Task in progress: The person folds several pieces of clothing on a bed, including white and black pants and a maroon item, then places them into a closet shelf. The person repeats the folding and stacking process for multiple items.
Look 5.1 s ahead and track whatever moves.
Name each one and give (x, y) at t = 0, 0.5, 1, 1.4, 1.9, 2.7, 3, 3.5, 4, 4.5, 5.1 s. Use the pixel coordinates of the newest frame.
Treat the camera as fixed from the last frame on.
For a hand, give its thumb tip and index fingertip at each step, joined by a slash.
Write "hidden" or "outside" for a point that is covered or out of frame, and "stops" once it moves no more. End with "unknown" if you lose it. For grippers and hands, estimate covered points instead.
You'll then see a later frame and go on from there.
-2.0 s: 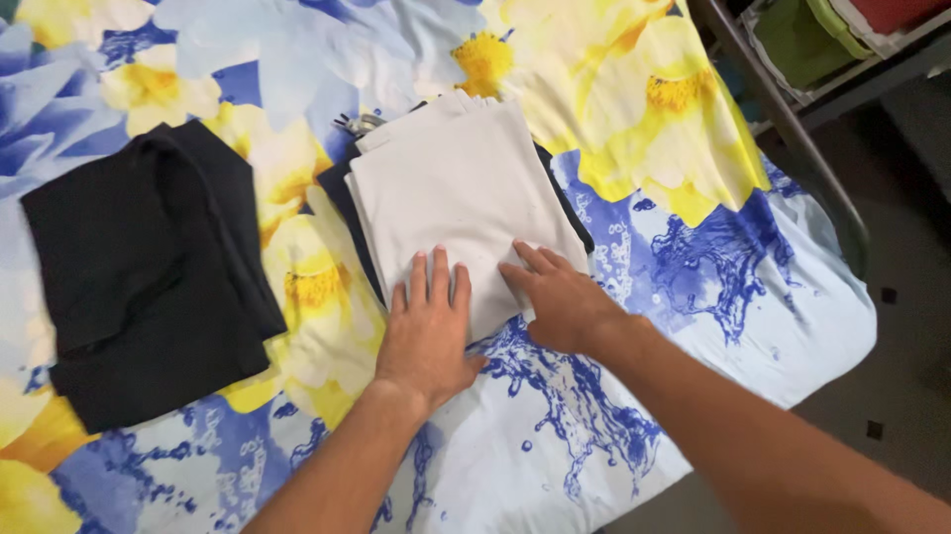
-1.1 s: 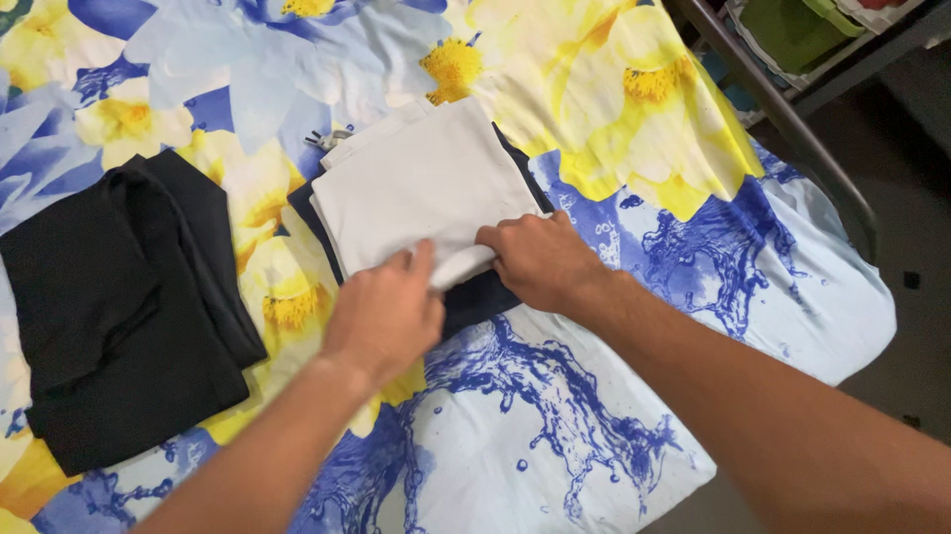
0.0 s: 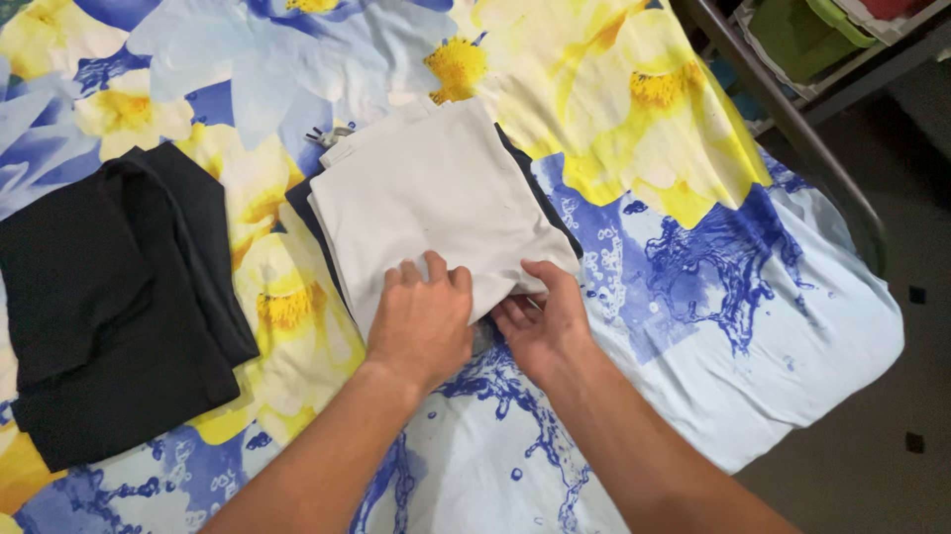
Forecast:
light grey folded pants: (434, 212) (435, 199) (431, 206) (428, 210) (429, 214) (434, 214) (429, 230) (430, 231) (434, 231) (404, 232) (297, 246)
navy folded pants: (300, 203) (300, 203) (300, 203) (300, 203) (554, 212) (582, 245) (581, 241) (296, 190) (286, 188) (255, 176) (30, 187)
left hand: (460, 325)/(448, 282) (465, 296)/(475, 255) (455, 277)/(460, 272) (459, 288)/(448, 266) (514, 329)/(472, 236) (502, 351)/(478, 291) (472, 358)/(496, 360) (326, 260)/(374, 242) (340, 237)/(380, 248) (367, 266)/(291, 200) (216, 312)/(105, 207)
right hand: (530, 264)/(517, 283) (543, 267)/(570, 257) (571, 284)/(562, 271) (544, 293)/(545, 302) (542, 257)/(523, 256) (501, 233)/(498, 233) (503, 239)/(507, 241) (504, 246)/(519, 232) (598, 171)/(528, 207) (455, 216)/(455, 140) (333, 275)/(301, 146)

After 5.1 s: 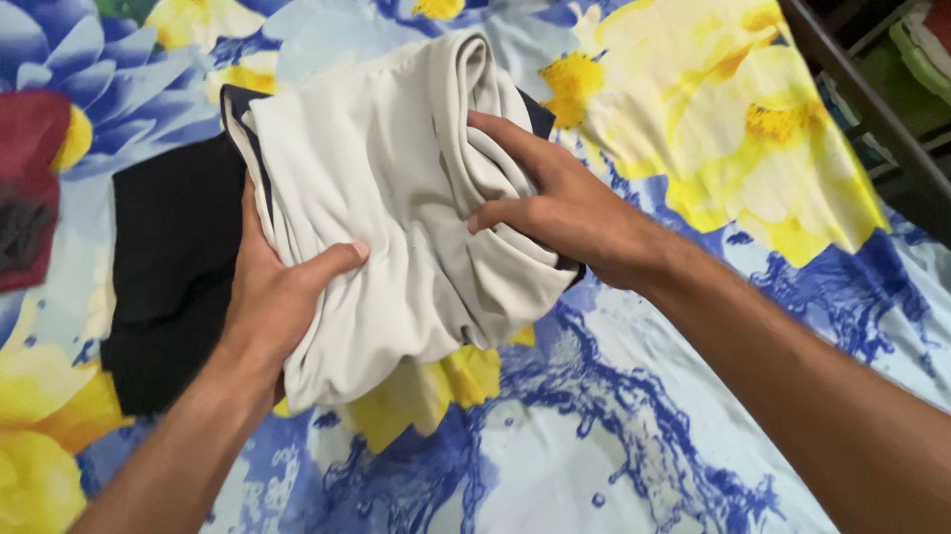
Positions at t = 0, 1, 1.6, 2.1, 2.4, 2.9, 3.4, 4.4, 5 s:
light grey folded pants: (401, 223) (374, 505) (404, 440) (404, 440) (404, 440) (404, 440) (404, 440) (366, 405) (351, 383)
navy folded pants: (242, 119) (224, 469) (483, 427) stops
dark grey folded trousers: hidden outside hidden hidden hidden hidden hidden hidden (372, 454)
left hand: (364, 249)/(286, 147) outside/(161, 523) (510, 269)/(486, 217) (496, 293)/(491, 241) (462, 298)/(459, 290) outside outside outside outside/(261, 532)
right hand: (474, 229)/(460, 115) outside/(453, 496) (542, 309)/(546, 256) (548, 310)/(552, 256) (521, 318)/(534, 290) (424, 472)/(459, 381) outside outside outside

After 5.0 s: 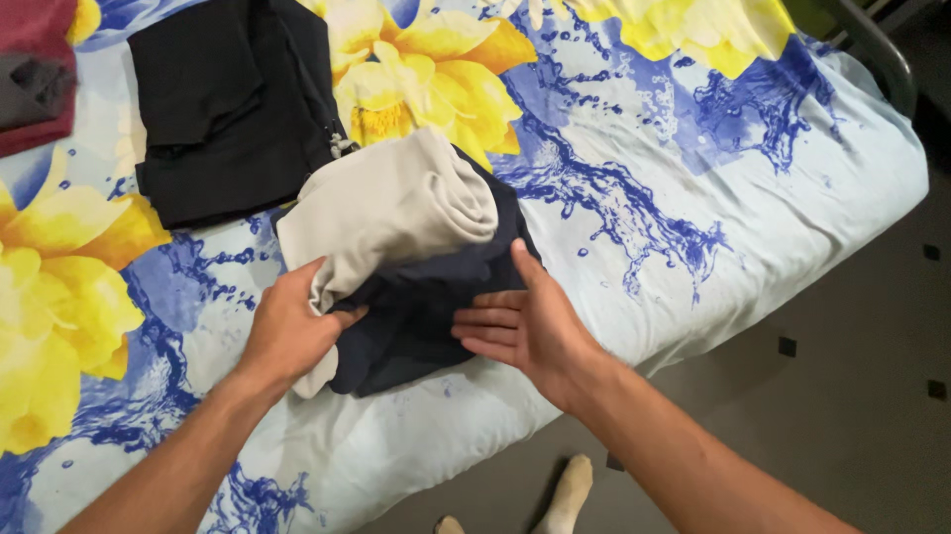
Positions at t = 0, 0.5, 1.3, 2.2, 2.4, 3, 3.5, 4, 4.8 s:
light grey folded pants: (389, 212) (414, 239) (428, 261) (568, 67) (574, 75) (598, 60) stops
navy folded pants: (423, 304) (514, 188) (519, 176) (462, 35) (462, 36) (478, 41) (478, 41) (478, 41) hidden
dark grey folded trousers: (389, 374) (389, 374) (389, 374) (389, 374) (389, 374) (389, 374) (419, 249) (420, 252) outside
left hand: (361, 312)/(354, 272) (442, 381)/(423, 311) (333, 257)/(382, 253) (553, 95)/(506, 55) (547, 107)/(493, 84) (364, 272)/(293, 271) (384, 281)/(336, 269) (357, 262)/(351, 263) outside
right hand: (520, 244)/(479, 302) (454, 226)/(445, 242) (497, 258)/(487, 225) (625, 59)/(621, 36) (631, 83)/(649, 55) (478, 259)/(514, 201) (470, 272)/(457, 189) (480, 247)/(443, 205) outside

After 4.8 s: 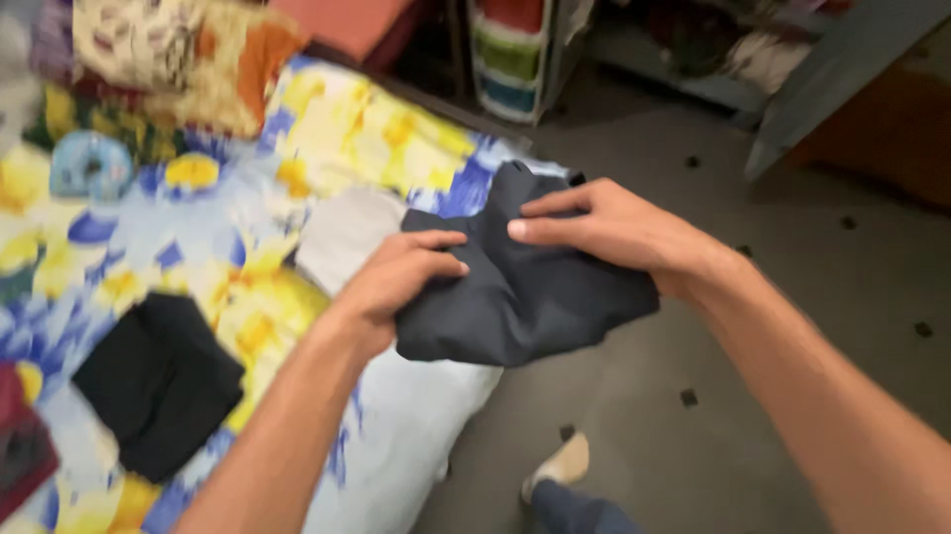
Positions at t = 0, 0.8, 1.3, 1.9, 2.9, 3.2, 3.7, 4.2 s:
dark grey folded trousers: (520, 282) outside outside outside outside outside outside outside
left hand: (460, 271)/(473, 243) outside outside outside outside outside outside outside
right hand: (519, 237)/(527, 219) outside outside outside outside outside outside outside

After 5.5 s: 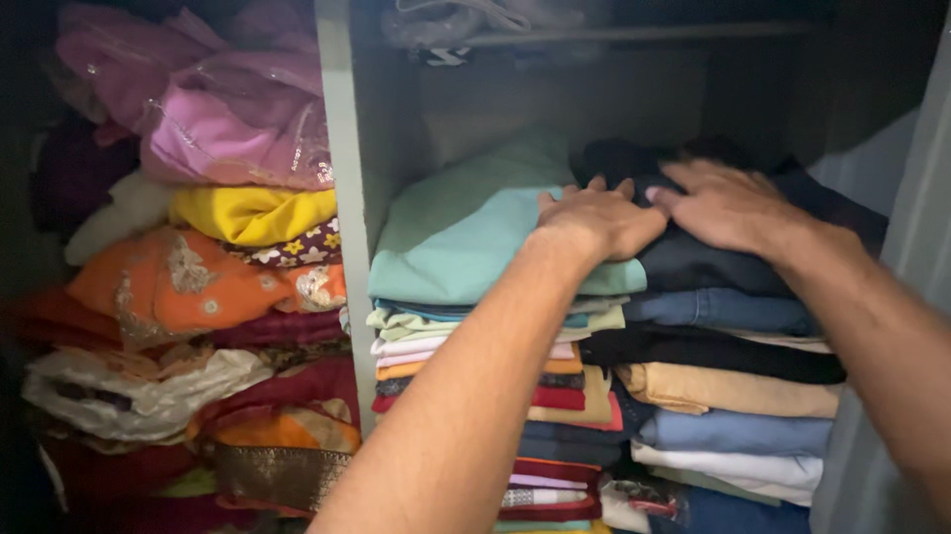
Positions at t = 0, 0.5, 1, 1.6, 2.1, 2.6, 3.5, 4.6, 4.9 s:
dark grey folded trousers: (713, 237) (687, 235) (687, 235) hidden hidden hidden hidden hidden hidden
left hand: (657, 203)/(629, 178) (654, 228)/(621, 175) (550, 366)/(474, 245) unknown
right hand: (661, 190)/(668, 163) (680, 199)/(688, 147) (639, 339)/(623, 233) unknown

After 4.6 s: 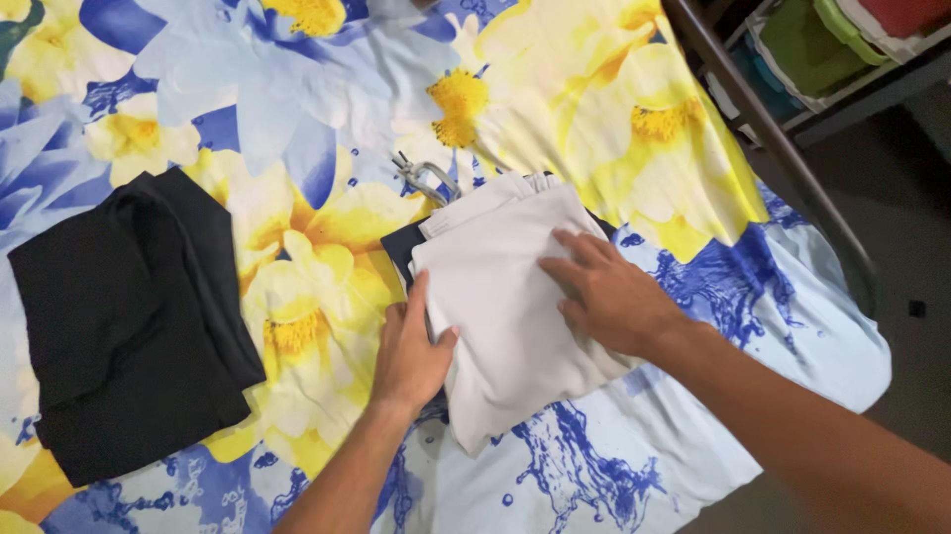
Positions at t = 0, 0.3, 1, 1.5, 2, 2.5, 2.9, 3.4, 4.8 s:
light grey folded pants: (513, 304) (520, 307) (521, 302) (541, 325) (541, 341) (538, 334) (519, 249) (501, 252) (495, 244)
navy folded pants: (401, 249) (401, 254) (396, 254) (413, 263) (417, 275) (419, 268) (365, 179) (389, 218) (389, 218)
left hand: (458, 331)/(419, 268) (478, 297)/(431, 299) (467, 301)/(443, 296) (475, 318)/(496, 333) (497, 356)/(481, 342) (512, 361)/(474, 325) (489, 303)/(457, 255) (494, 367)/(472, 308) (476, 360)/(474, 337)
right hand: (565, 310)/(546, 259) (561, 279)/(598, 241) (552, 276)/(583, 243) (584, 311)/(598, 285) (597, 324)/(611, 292) (592, 334)/(607, 284) (587, 264)/(591, 194) (561, 346)/(528, 292) (577, 314)/(527, 286)

